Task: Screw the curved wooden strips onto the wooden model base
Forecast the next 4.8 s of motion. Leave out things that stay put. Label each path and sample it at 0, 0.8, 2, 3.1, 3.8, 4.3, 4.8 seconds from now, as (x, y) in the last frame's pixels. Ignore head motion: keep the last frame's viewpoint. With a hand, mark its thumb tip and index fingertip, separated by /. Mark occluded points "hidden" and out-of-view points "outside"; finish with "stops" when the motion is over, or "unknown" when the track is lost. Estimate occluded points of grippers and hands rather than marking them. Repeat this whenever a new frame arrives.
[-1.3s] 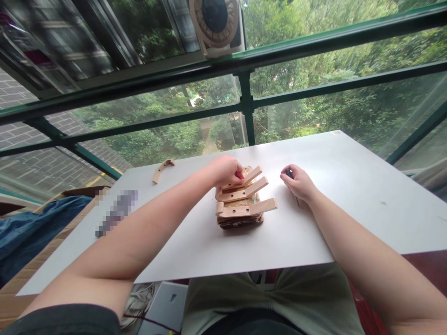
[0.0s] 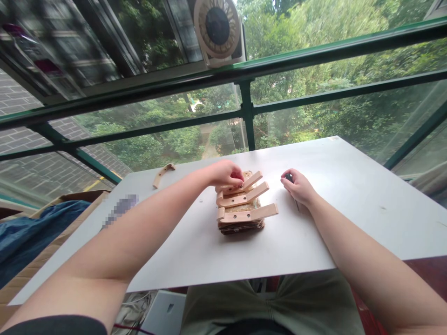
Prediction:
black-handled screwdriver: (291, 180) (246, 155) (238, 162) stops
right hand: (282, 181)/(283, 179) (244, 155)/(236, 139) (237, 164)/(233, 152) (240, 164)/(235, 153) (237, 167)/(233, 154) (243, 161)/(229, 155) (238, 162)/(234, 156)

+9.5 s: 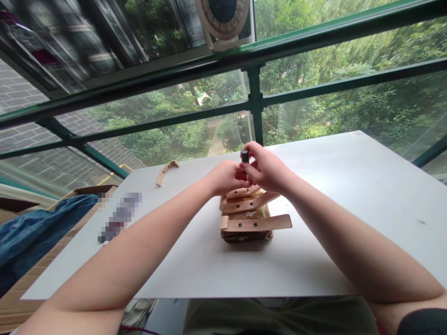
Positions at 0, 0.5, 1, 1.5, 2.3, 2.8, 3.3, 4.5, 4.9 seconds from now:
small metal screw: (249, 190) (248, 189) (247, 189) (241, 189) (237, 190) stops
left hand: (249, 185)/(247, 186) (249, 184)/(245, 187) (243, 177)/(246, 176) (202, 178)/(208, 179) (218, 187)/(223, 186) (219, 187)/(223, 186) (219, 191)/(223, 188) (227, 201)/(226, 191) (227, 202)/(226, 190)
right hand: (244, 166)/(245, 159) (246, 168)/(236, 151) (242, 170)/(236, 161) (242, 166)/(241, 155) (252, 169)/(240, 166) stops

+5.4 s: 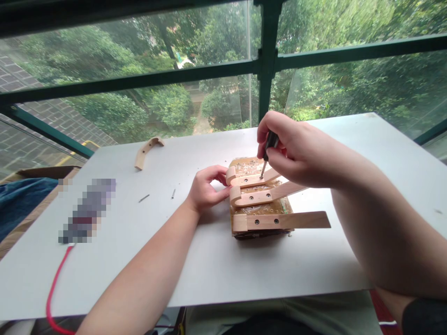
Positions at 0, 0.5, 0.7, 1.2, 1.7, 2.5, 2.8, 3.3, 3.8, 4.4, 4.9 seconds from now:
right hand: (272, 155)/(257, 145) (271, 154)/(260, 146) (266, 155)/(260, 147) (256, 152)/(267, 149) (261, 152)/(252, 145) (269, 150)/(261, 143) (260, 152)/(265, 149) (256, 150)/(262, 149) (257, 157)/(258, 154) (255, 150)/(253, 144) (268, 154)/(253, 142)

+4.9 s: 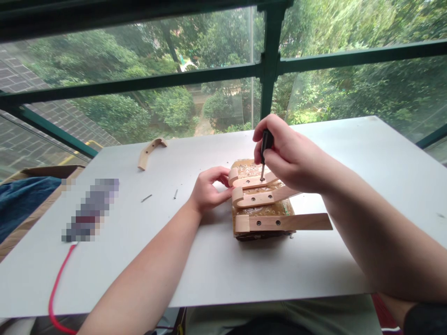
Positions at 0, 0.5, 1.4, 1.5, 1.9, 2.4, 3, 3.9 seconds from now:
right hand: (271, 156)/(256, 145) (269, 156)/(257, 142) (255, 152)/(262, 154) (254, 150)/(257, 155) (259, 148)/(257, 154) (259, 153)/(262, 157) (258, 149)/(265, 156) (256, 150)/(263, 157)

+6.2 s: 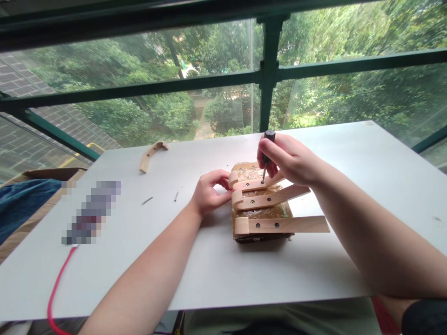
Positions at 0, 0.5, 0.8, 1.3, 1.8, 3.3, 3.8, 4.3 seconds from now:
left hand: (238, 193)/(236, 182) (237, 193)/(236, 183) (238, 193)/(236, 182) (237, 193)/(236, 182) (237, 194)/(236, 182) (220, 175)/(228, 173) (291, 134)/(274, 108) (285, 146)/(270, 126)
right hand: (257, 141)/(264, 164) (256, 157)/(258, 163) (254, 160)/(258, 159) (266, 171)/(260, 165) (265, 172)/(265, 167) (261, 176)/(264, 174) (258, 175)/(268, 173) (258, 171)/(264, 170)

